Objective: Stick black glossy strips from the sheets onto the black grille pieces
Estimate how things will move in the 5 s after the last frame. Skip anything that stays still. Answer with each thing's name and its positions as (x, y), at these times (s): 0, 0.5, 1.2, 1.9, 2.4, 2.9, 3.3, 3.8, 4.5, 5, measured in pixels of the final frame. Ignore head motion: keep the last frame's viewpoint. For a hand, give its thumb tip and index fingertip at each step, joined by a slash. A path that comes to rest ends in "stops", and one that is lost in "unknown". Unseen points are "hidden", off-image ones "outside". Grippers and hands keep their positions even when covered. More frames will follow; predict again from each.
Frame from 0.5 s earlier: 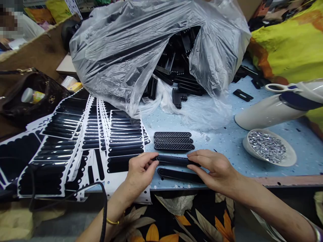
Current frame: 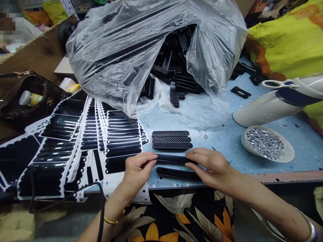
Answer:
white backing sheet of black strips: (124, 153) (124, 153) (124, 153) (124, 153) (124, 153) (124, 157) (129, 159) (128, 173) (125, 170) (120, 169)
black glossy strip: (121, 170) (121, 170) (121, 170) (121, 170) (121, 170) (121, 170) (121, 170) (123, 184) (131, 183) (188, 139)
left hand: (154, 160)/(159, 157) (154, 155)/(157, 153) (156, 156)/(159, 158) (156, 156)/(159, 159) (158, 156)/(159, 162) (103, 184)/(106, 190) (113, 192)/(112, 200) (106, 200)/(113, 194) (106, 190)/(108, 181) (115, 169)/(121, 168)
right hand: (188, 160)/(184, 163) (188, 161)/(186, 165) (188, 163)/(183, 160) (217, 157)/(211, 159) (191, 155)/(187, 162) (179, 153)/(179, 157) (175, 152)/(175, 160) (117, 195)/(121, 193) (140, 176)/(138, 181) (229, 160)/(221, 156)

